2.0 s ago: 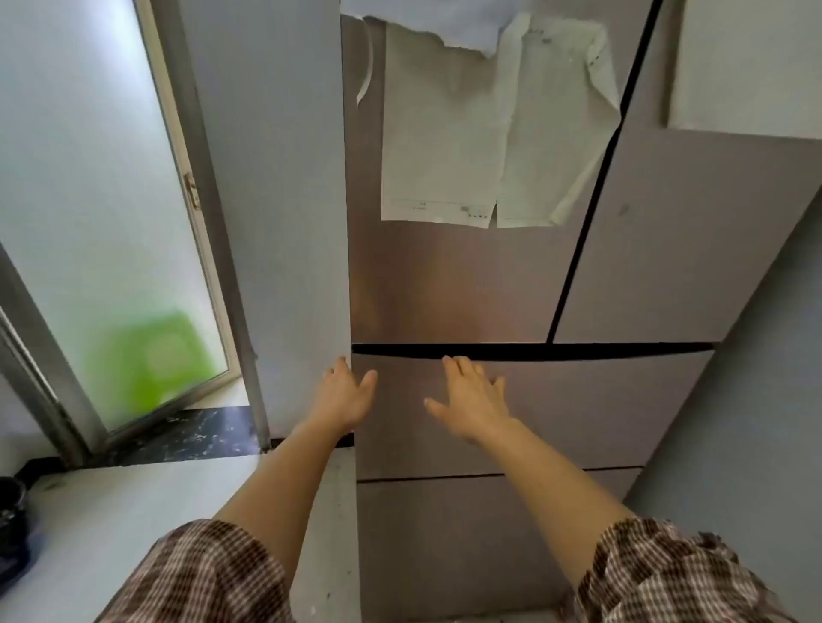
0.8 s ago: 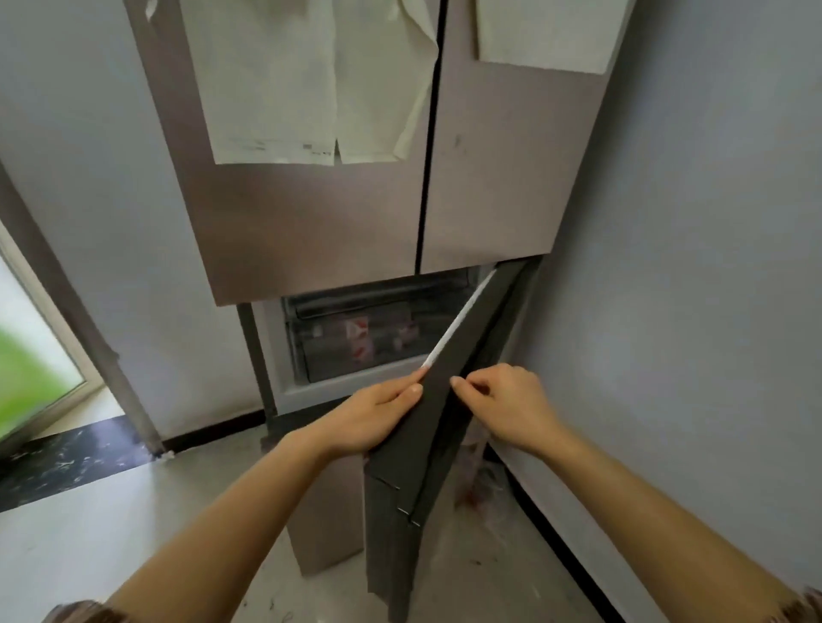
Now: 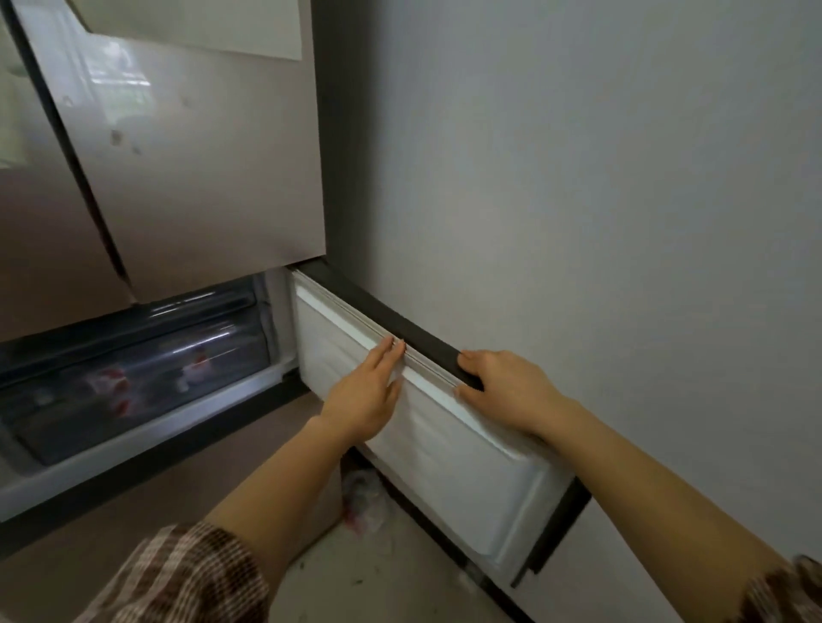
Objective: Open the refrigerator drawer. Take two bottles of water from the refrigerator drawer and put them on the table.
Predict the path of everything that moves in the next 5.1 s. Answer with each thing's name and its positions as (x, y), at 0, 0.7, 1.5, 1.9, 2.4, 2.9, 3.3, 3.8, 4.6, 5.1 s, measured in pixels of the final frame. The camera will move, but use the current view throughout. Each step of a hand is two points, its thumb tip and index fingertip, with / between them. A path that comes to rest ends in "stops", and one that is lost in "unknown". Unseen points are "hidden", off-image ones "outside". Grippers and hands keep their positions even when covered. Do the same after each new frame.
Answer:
refrigerator compartment door: (417, 430) (436, 381) (445, 368) stops
clear plastic refrigerator drawer: (141, 389) (141, 389) (141, 389) (141, 389) (163, 385) (173, 395) (194, 427) (185, 420) (206, 427) (206, 427)
water bottle with red label: hidden hidden hidden hidden hidden (125, 413) (125, 413) (125, 413) (140, 429) (92, 390)
water bottle with red label: hidden hidden hidden hidden hidden (148, 435) (148, 435) (148, 435) (151, 456) (154, 394)
left hand: (403, 377)/(402, 333) (454, 372)/(451, 313) (265, 381)/(252, 348) (132, 377)/(140, 387) (90, 370)/(100, 363) (82, 406)/(116, 403) (107, 465)/(139, 458) (72, 437)/(90, 444) (52, 473)/(41, 457) (67, 382)/(54, 382)
right hand: (456, 386)/(462, 366) (509, 349)/(506, 306) (301, 353)/(301, 335) (187, 360)/(189, 364) (172, 343)/(167, 343) (193, 370)/(185, 374) (228, 416)/(219, 424) (178, 411)/(175, 420) (72, 494)/(89, 475) (117, 397)/(116, 381)

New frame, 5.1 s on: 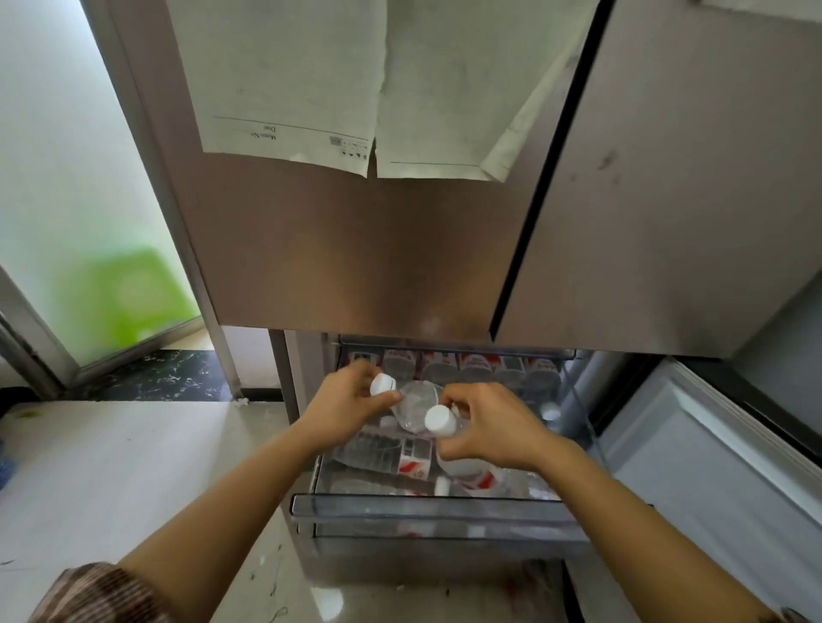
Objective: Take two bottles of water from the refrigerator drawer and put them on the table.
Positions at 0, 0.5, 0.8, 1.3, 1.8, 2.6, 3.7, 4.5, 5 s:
water bottle with red label: (410, 403) (428, 406) (263, 459) outside hidden hidden hidden hidden hidden
water bottle with red label: (465, 456) (512, 453) (383, 495) hidden hidden hidden hidden hidden hidden
left hand: (400, 393)/(390, 382) (452, 375)/(429, 343) (237, 399)/(203, 353) unknown
right hand: (437, 446)/(441, 425) (498, 412)/(511, 398) (354, 398)/(373, 371) unknown

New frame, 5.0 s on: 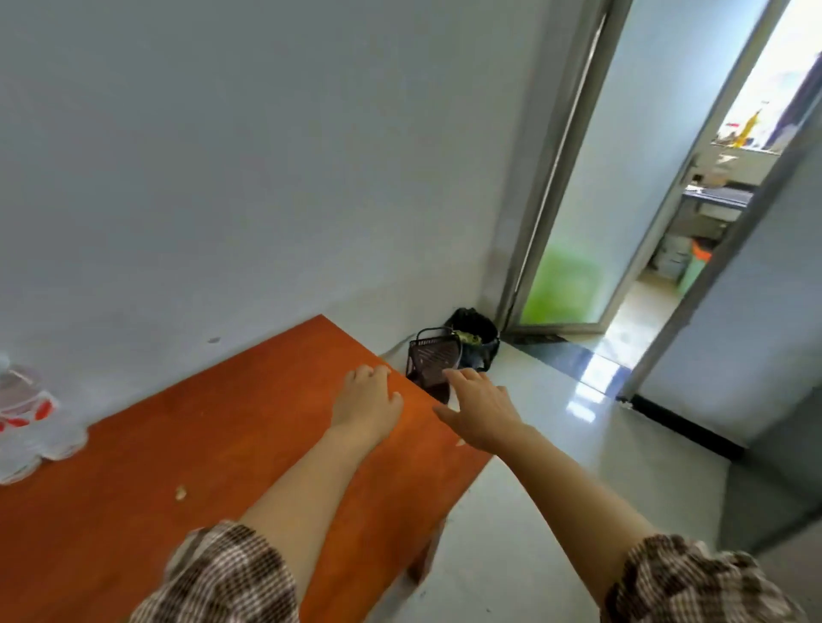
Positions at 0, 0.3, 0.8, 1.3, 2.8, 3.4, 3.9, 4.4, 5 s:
left hand: (395, 386)/(386, 366) (660, 467)/(637, 436) outside outside outside outside outside outside outside
right hand: (431, 401)/(443, 365) (707, 492)/(717, 452) outside outside outside outside outside outside outside

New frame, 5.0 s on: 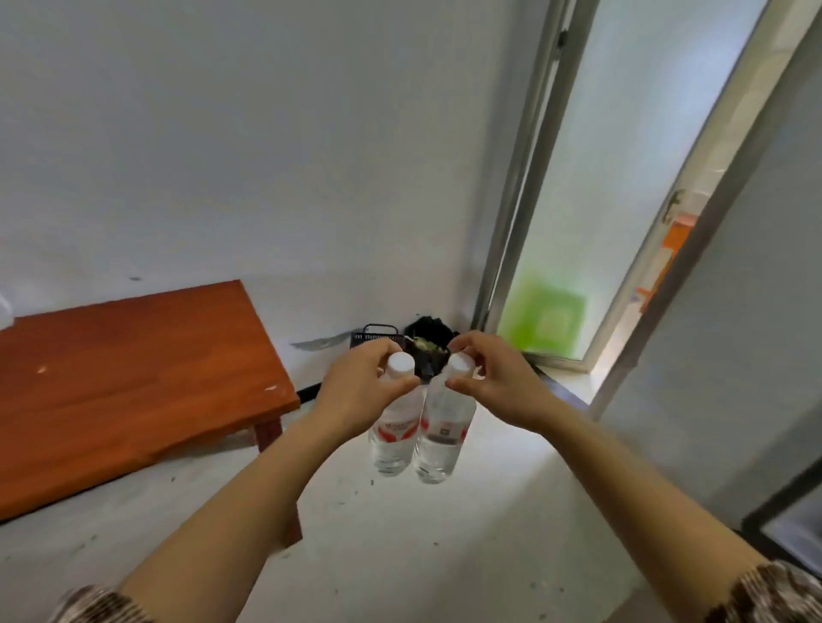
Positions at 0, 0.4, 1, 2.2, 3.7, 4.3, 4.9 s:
water bottle with red label: (397, 417) (204, 347) (58, 269) outside (12, 274) stops
water bottle with red label: (444, 421) (259, 351) (122, 283) (34, 265) (46, 277) stops
left hand: (420, 376)/(409, 361) (230, 326)/(222, 318) (78, 255)/(69, 256) outside (217, 288)/(226, 284) (475, 429)/(487, 410) outside
right hand: (445, 383)/(448, 351) (248, 319)/(246, 296) (104, 254)/(103, 236) (23, 242)/(26, 223) (240, 302)/(264, 283) (503, 466)/(550, 453) outside

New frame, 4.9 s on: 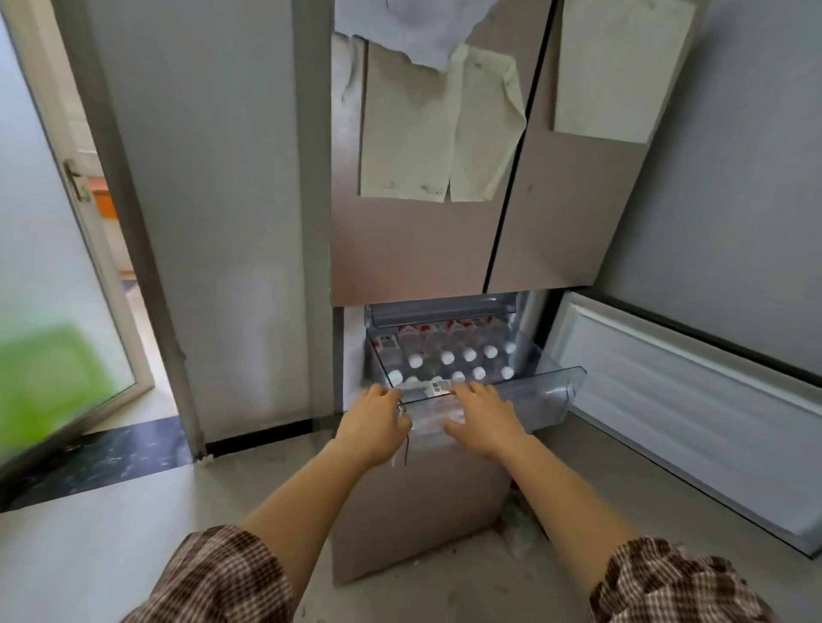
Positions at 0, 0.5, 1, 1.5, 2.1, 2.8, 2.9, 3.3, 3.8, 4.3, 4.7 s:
water bottle with red label: (430, 389) (430, 389) (426, 393) (431, 384) (442, 360) (361, 369) (316, 426) outside hidden hidden hidden
water bottle with red label: hidden hidden (455, 420) (465, 406) (475, 360) (410, 353) (371, 401) outside hidden hidden hidden
left hand: (407, 410)/(401, 390) (464, 370)/(463, 363) (470, 388)/(469, 380) (477, 379)/(476, 368) (451, 348)/(444, 330) (363, 331)/(338, 309) (317, 381)/(287, 359) outside unknown
right hand: (442, 416)/(449, 382) (487, 368)/(487, 356) (487, 406)/(483, 410) (496, 397)/(489, 400) (474, 352)/(474, 344) (388, 314)/(390, 300) (346, 357)/(348, 342) outside unknown

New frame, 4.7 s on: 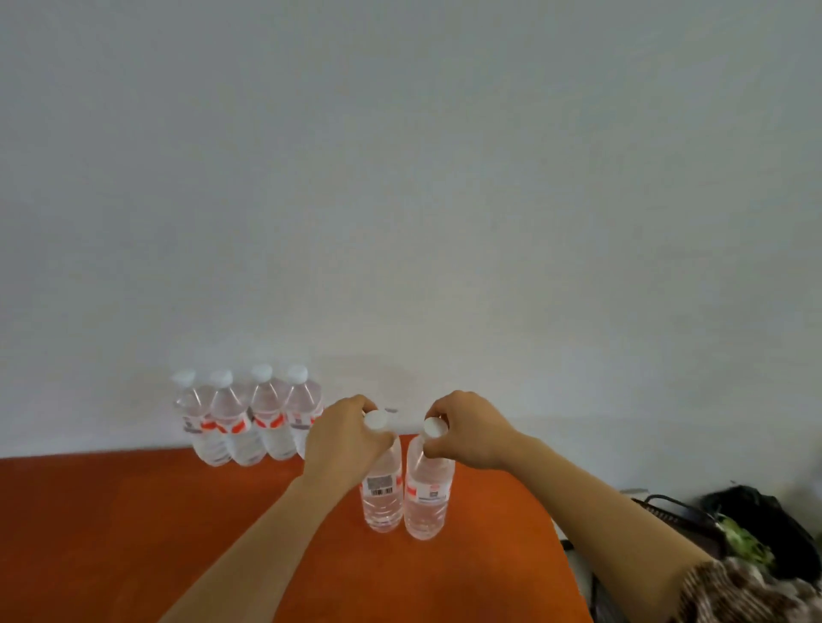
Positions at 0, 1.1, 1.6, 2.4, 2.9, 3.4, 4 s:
water bottle with red label: (380, 475) (339, 399) (327, 390) hidden hidden hidden hidden
water bottle with red label: (429, 480) (370, 398) (367, 399) hidden hidden hidden hidden
left hand: (390, 427)/(379, 417) (351, 370)/(341, 365) (366, 372)/(362, 349) outside unknown
right hand: (423, 448)/(428, 432) (372, 377)/(376, 362) (392, 397)/(404, 375) outside unknown

